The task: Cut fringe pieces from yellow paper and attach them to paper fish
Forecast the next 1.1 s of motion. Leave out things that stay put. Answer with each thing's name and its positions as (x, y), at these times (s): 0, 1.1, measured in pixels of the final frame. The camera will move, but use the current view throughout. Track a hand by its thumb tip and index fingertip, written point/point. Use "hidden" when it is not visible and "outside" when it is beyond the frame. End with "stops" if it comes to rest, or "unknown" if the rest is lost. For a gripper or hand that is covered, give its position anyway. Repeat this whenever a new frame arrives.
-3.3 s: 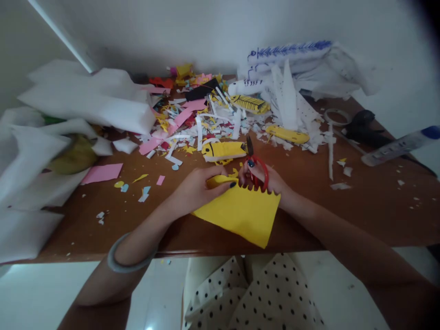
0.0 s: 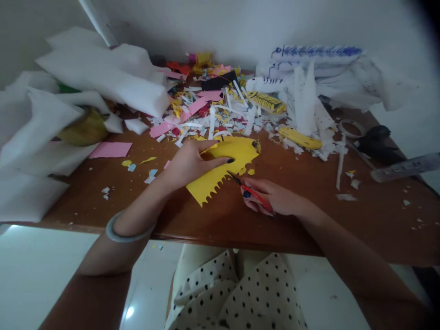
red-handled scissors: (250, 192) (255, 183)
right hand: (242, 194)/(250, 202) (247, 183)/(249, 189)

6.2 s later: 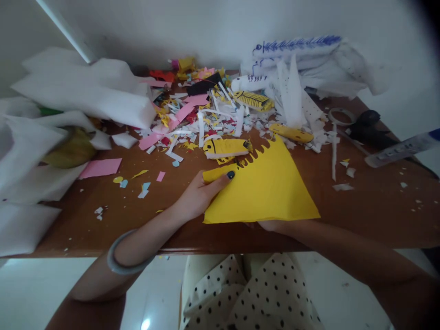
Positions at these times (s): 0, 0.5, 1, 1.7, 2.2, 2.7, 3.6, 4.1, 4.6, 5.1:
yellow paper sheet: (265, 188) (261, 186) (160, 88) (164, 123) (155, 148) stops
red-handled scissors: hidden hidden (279, 154) (281, 158) (284, 149) hidden hidden (297, 154) stops
yellow paper fish with black eye and stripe: (227, 148) (227, 148) (227, 148) (227, 148) (227, 148) (227, 148) (229, 129) (241, 133) (249, 142) (249, 141)
comb-shaped yellow paper scrap: (224, 161) (224, 161) (224, 161) (224, 161) (224, 161) (224, 161) (224, 161) (224, 161) (235, 165) (237, 165)
left hand: (235, 176)/(240, 179) (235, 176)/(239, 179) (150, 119)/(151, 116) (140, 134)/(143, 130) (197, 136)/(190, 128) (210, 163)/(204, 146) (212, 144)/(205, 128) (227, 151)/(216, 137) (231, 155)/(225, 143) (234, 155)/(225, 142)

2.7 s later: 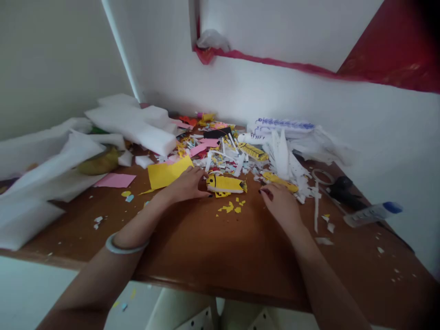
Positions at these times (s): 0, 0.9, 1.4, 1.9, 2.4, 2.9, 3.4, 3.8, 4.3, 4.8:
yellow paper fish with black eye and stripe: (226, 185) (232, 170) (240, 176) (246, 184) (246, 183) (231, 167) stops
comb-shaped yellow paper scrap: (222, 194) (222, 194) (222, 194) (232, 201) (234, 201) (236, 200) (233, 202) (240, 193) (246, 195) (249, 203)
left hand: (211, 194)/(209, 179) (216, 180)/(214, 166) (227, 187)/(221, 175) (230, 191)/(227, 180) (232, 192)/(227, 180) (219, 178)/(213, 164) stops
right hand: (263, 191)/(261, 191) (254, 198)/(248, 198) (240, 199)/(239, 191) (234, 203)/(234, 196) (240, 199)/(238, 194) (262, 193)/(254, 194) (240, 204)/(238, 201) (248, 197)/(245, 197) (251, 203)/(247, 190) (254, 203)/(250, 207)

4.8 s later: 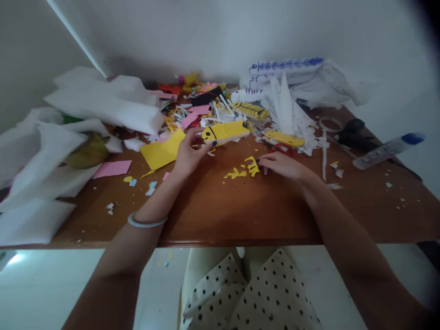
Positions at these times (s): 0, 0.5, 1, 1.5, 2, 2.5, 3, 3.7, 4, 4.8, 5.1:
yellow paper fish with black eye and stripe: (225, 132) (225, 132) (224, 131) (223, 132) (228, 146) (228, 147) (226, 146) (227, 145) (228, 147) stops
comb-shaped yellow paper scrap: (252, 166) (256, 158) (270, 140) (273, 132) stops
left hand: (215, 143)/(207, 131) (214, 143)/(206, 131) (212, 143)/(205, 130) (211, 144)/(204, 130) (214, 155)/(213, 140) (213, 154)/(213, 142) (212, 156)/(210, 143) (213, 156)/(212, 142) (214, 157)/(212, 143) stops
right hand: (257, 165)/(253, 169) (260, 158)/(261, 161) (278, 141)/(280, 144) (276, 144)/(274, 141) (252, 163)/(248, 165) (254, 161)/(248, 162) (257, 158)/(249, 157) (250, 165)/(247, 167) (245, 168)/(241, 171) (251, 164)/(247, 167) (251, 164)/(251, 166)

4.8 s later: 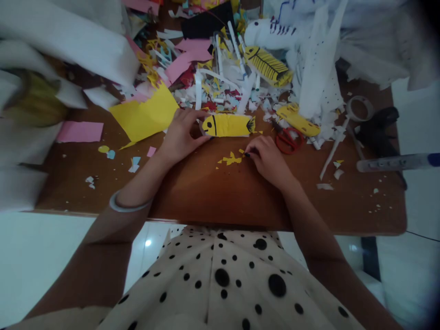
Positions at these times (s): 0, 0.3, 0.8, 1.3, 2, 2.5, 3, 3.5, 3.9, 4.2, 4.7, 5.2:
yellow paper fish with black eye and stripe: (228, 126) (228, 128) (226, 129) (226, 129) (226, 129) (227, 130) (236, 136) (238, 140) stops
left hand: (212, 137)/(208, 117) (212, 138)/(208, 120) (235, 159)/(232, 157) (230, 155)/(229, 159) (230, 156)/(228, 161) (207, 144)/(204, 119) (213, 146)/(214, 131) (216, 148)/(219, 134) (218, 149)/(220, 134) stops
right hand: (250, 152)/(245, 155) (249, 154)/(249, 155) (237, 154)/(236, 154) (237, 155)/(236, 154) (238, 156)/(238, 157) (257, 144)/(257, 144) (262, 143)/(261, 143) (262, 144)/(261, 144) (262, 144)/(261, 145) (263, 144)/(261, 144) (263, 143)/(263, 145) (260, 145)/(259, 145)

